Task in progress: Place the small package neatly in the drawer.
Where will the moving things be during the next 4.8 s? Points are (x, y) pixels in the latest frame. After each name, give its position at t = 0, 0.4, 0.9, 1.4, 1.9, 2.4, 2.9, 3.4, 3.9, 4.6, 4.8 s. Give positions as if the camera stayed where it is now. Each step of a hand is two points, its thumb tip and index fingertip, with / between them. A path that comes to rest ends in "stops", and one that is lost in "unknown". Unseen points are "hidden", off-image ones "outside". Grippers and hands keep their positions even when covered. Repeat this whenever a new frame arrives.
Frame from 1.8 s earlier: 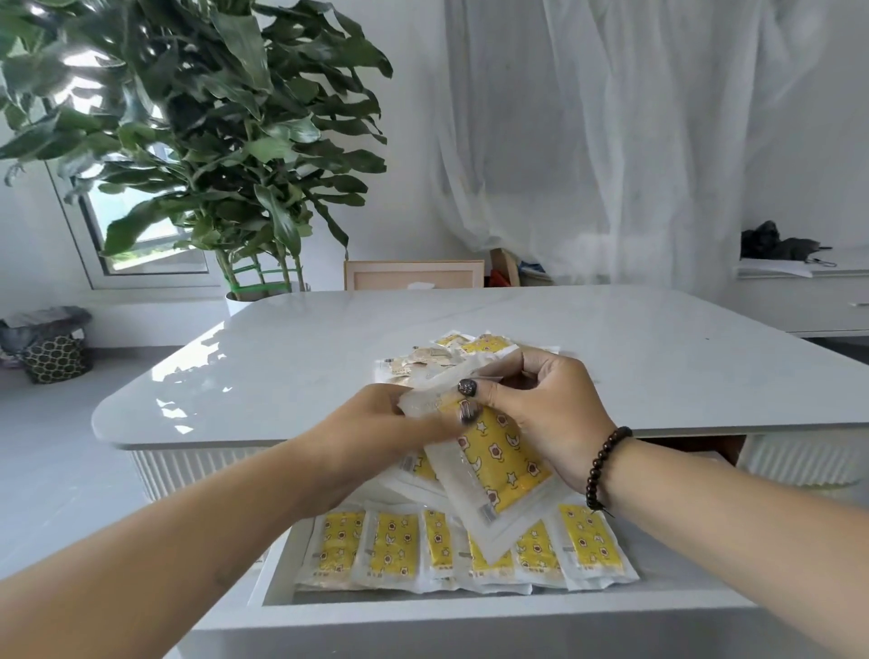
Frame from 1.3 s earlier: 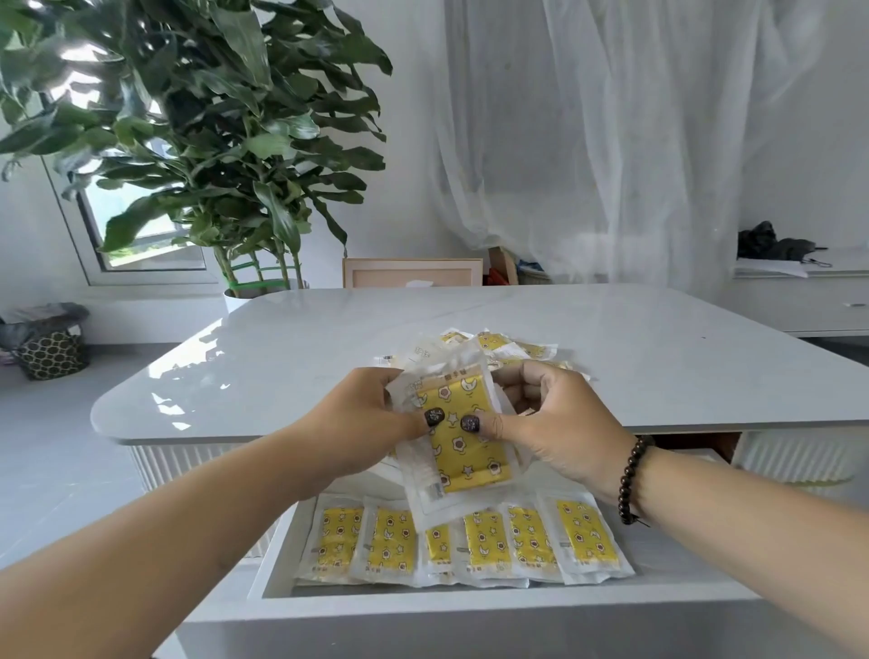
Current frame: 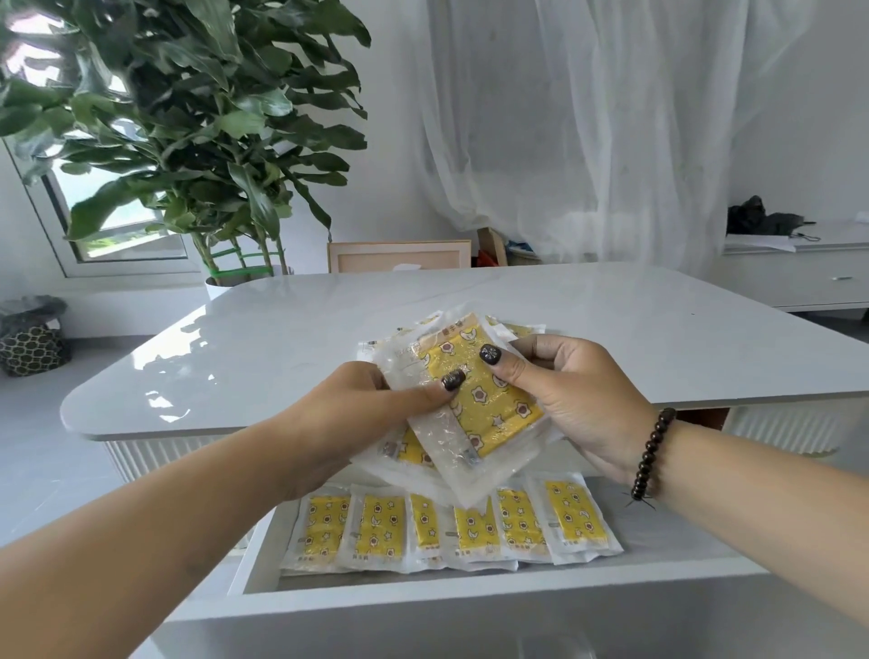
yellow patterned packet: (478, 387) (468, 410) (480, 420) (483, 406) (497, 399) (548, 377) (609, 497) (616, 510) stops
yellow patterned packet: (407, 451) (393, 453) (415, 477) (448, 495) (431, 466) (487, 453) (468, 445) (480, 440) (490, 390) (563, 400) (640, 437)
left hand: (457, 402)/(445, 416) (450, 415)/(441, 415) (452, 425)/(442, 439) (475, 442)/(469, 433) (476, 425)/(466, 431) (502, 434)/(503, 432) (477, 440)/(479, 428) (489, 441)/(481, 426) (483, 377)/(443, 341) (531, 405)/(534, 411) (542, 450)/(548, 448)
right hand: (483, 362)/(477, 368) (484, 449)/(469, 394) (509, 435)/(489, 385) (507, 382)/(498, 371) (519, 404)/(521, 364) (557, 370)/(557, 354) (610, 477)/(621, 470) (610, 487)/(630, 472) (523, 374)/(506, 403) (560, 409)/(570, 401) (635, 436)/(653, 420)

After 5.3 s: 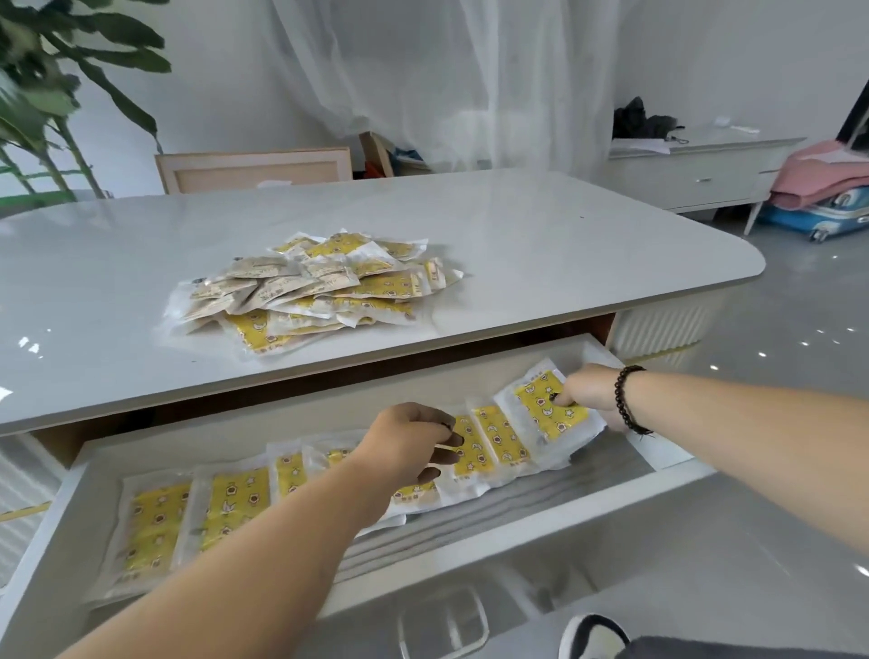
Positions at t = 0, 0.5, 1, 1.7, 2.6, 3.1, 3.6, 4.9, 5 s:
yellow patterned packet: (550, 405) (550, 420) (546, 433) stops
small stack of yellow packets: hidden hidden hidden hidden (356, 273) (271, 216) (162, 289) (103, 273) (126, 301)
left hand: (438, 431)/(454, 426) (428, 433)/(448, 424) (361, 374)/(383, 367) (223, 307)/(243, 298) (234, 321)/(259, 310) (132, 218)/(221, 301) (123, 276)/(147, 264) (81, 291)/(79, 286) (104, 323)/(101, 305)
right hand: (559, 395)/(567, 393) (554, 415)/(574, 417) (453, 332)/(467, 335) (377, 326)/(378, 285) (403, 256)/(395, 278) (330, 212)/(317, 240) (267, 300)/(176, 270) (326, 234)/(306, 229) (338, 235)/(314, 230)

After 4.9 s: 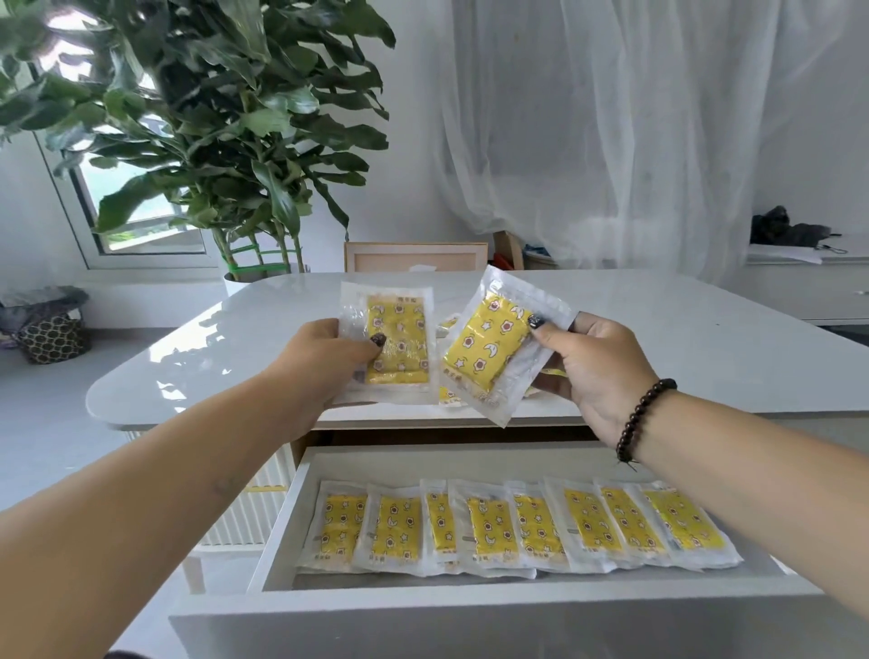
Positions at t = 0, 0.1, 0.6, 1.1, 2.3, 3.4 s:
small stack of yellow packets: (396, 340) (404, 358) (434, 416) (479, 401) (367, 368) (341, 369)
left hand: (385, 349)/(382, 346) (392, 369)/(389, 358) (424, 408)/(425, 389) (436, 316)/(466, 349) (364, 353)/(307, 326) (342, 363)/(330, 314)
right hand: (531, 331)/(521, 327) (537, 332)/(524, 327) (509, 328)/(510, 335) (496, 332)/(503, 347) (422, 358)/(427, 319) (496, 262)/(486, 260)

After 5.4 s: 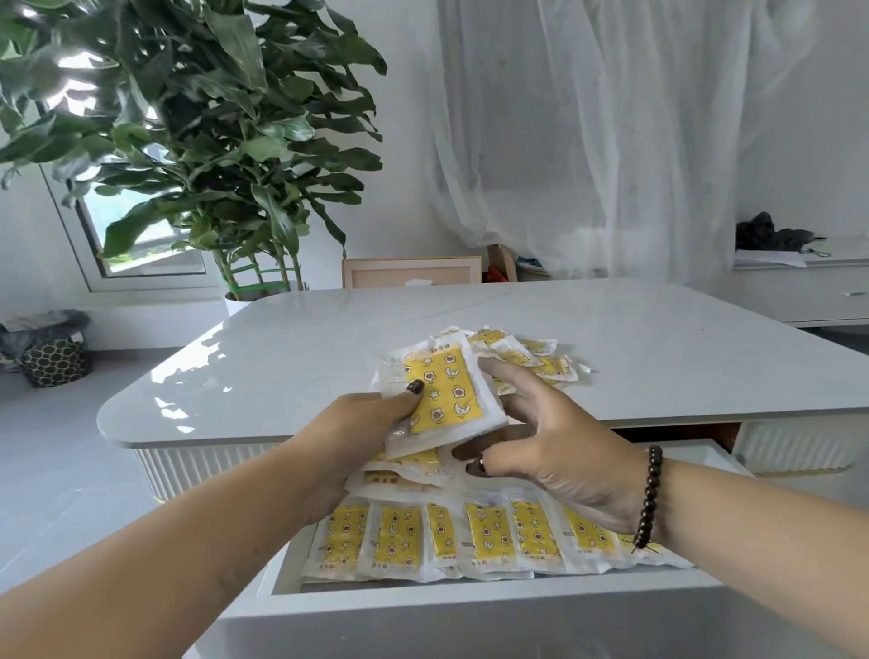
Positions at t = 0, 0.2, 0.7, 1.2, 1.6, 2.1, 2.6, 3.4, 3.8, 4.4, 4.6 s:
yellow patterned packet: (441, 389) (459, 384) (515, 433) (626, 425) (708, 501) (678, 512) (684, 505) (695, 521) stops
small stack of yellow packets: (407, 465) (416, 467) (464, 509) (477, 489) (471, 501) (499, 493) (511, 501) (430, 435) (411, 442) (421, 519) (420, 519)
left hand: (429, 389)/(435, 416) (451, 376)/(436, 421) (505, 439)/(505, 447) (506, 445)/(513, 469) (494, 483)/(507, 483) (521, 492)/(532, 475) (530, 504)/(543, 488) (433, 449)/(421, 420) (400, 448)/(404, 444) (396, 452)/(388, 423) (399, 447)/(385, 416)
right hand: (475, 466)/(467, 366) (471, 408)/(484, 368) (518, 410)/(509, 413) (625, 409)/(641, 425) (709, 485)/(719, 484) (682, 486)/(677, 463) (684, 507)/(680, 497) (536, 424)/(532, 446) (421, 440)/(423, 434) (435, 506)/(440, 509) (433, 506)/(445, 499)

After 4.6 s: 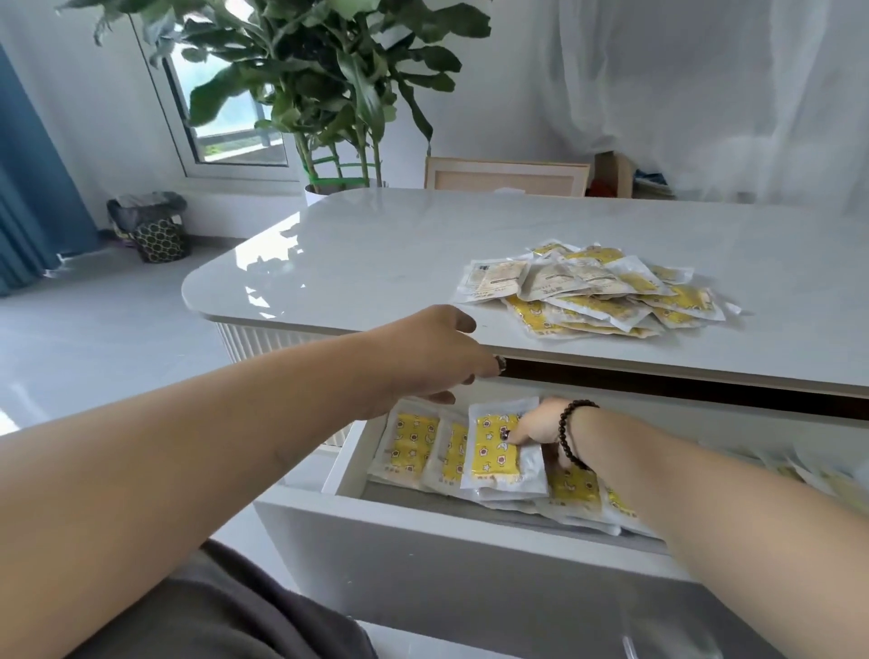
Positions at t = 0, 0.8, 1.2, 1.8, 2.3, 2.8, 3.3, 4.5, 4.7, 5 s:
bunch of yellow packets: hidden hidden (565, 279) (567, 283) (593, 284) (547, 233) (481, 293) (503, 289) (492, 291) (519, 271)
left hand: (495, 364)/(477, 326) (527, 345)/(508, 310) (526, 338)/(508, 301) (529, 343)/(510, 306) (530, 342)/(511, 302) (498, 256)/(513, 305) (472, 269)/(486, 263) (457, 287)/(477, 259) (451, 277)/(472, 250) (463, 264)/(479, 246)
right hand: (513, 435)/(525, 429) (550, 392)/(587, 392) (590, 303)/(604, 267) (581, 310)/(590, 290) (612, 259)/(606, 276) (600, 218)/(588, 216) (540, 317)/(529, 279) (501, 334)/(500, 296) (519, 301)/(531, 271) (551, 281)/(565, 249)

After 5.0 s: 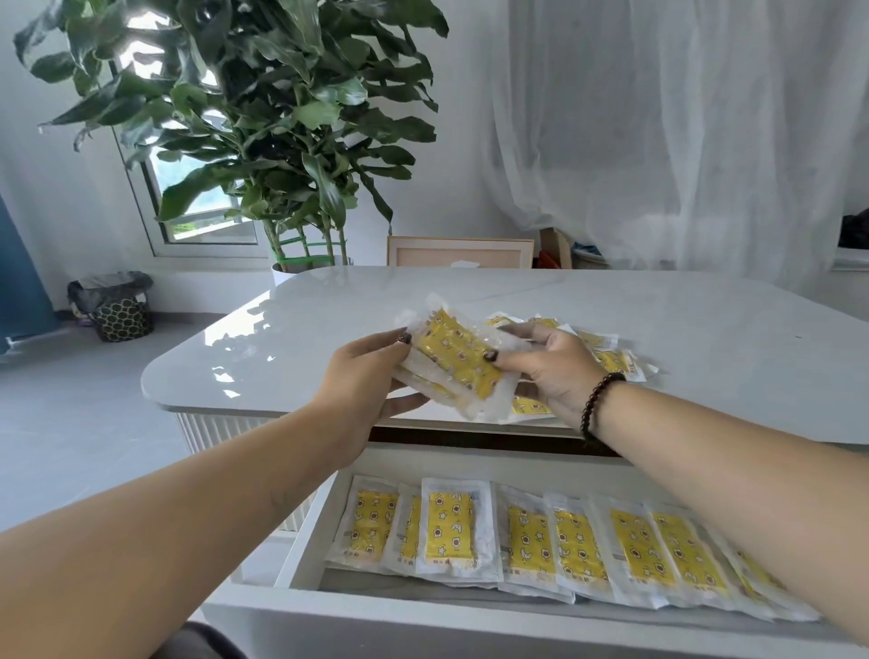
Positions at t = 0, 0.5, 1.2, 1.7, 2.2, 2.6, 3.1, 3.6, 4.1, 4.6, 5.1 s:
bunch of yellow packets: (455, 356) (436, 384) (421, 375) (417, 391) (405, 413) (414, 458) (416, 414) (442, 406) (448, 405) (443, 437) (434, 462)
yellow patterned packet: hidden hidden (525, 405) (499, 419) (493, 395) (462, 389) (519, 388) (511, 385) (519, 341) (549, 347) (538, 408)
left hand: (405, 352)/(418, 336) (433, 386)/(382, 334) (401, 359)/(414, 347) (389, 389)/(425, 373) (370, 408)/(409, 390) (397, 386)/(433, 450) (402, 382)/(417, 402) (443, 372)/(457, 388) (424, 365)/(451, 390) (426, 388)/(447, 414) (442, 402)/(456, 436)
right hand: (484, 362)/(494, 334) (457, 387)/(490, 384) (516, 429)/(514, 398) (503, 422)/(485, 406) (515, 405)/(525, 412) (508, 345)/(521, 363) (498, 385)/(467, 380) (484, 415)/(453, 406) (596, 339)/(570, 347) (608, 354)/(593, 322) (556, 387)/(545, 334)

